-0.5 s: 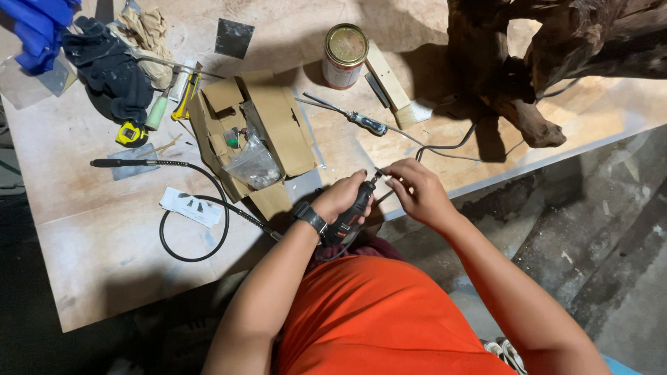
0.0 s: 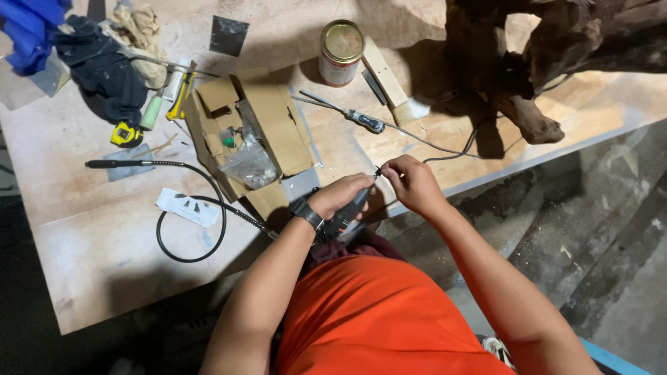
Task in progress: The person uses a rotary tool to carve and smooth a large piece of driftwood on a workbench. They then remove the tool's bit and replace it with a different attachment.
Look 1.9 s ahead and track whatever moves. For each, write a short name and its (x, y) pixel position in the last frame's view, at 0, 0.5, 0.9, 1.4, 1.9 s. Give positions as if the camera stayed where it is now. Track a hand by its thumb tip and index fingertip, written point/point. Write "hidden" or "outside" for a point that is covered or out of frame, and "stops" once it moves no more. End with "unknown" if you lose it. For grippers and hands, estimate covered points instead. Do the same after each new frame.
black rotary tool: (349, 210) (358, 193) (364, 192) (362, 189) (304, 201)
left hand: (374, 180)/(377, 188) (369, 190)/(379, 182) (373, 191)/(385, 190) (370, 189)/(378, 179) (322, 196)/(311, 191)
right hand: (384, 168)/(384, 169) (385, 174)/(387, 183) (391, 181)/(394, 182) (385, 175)/(384, 186) (328, 162)/(328, 166)

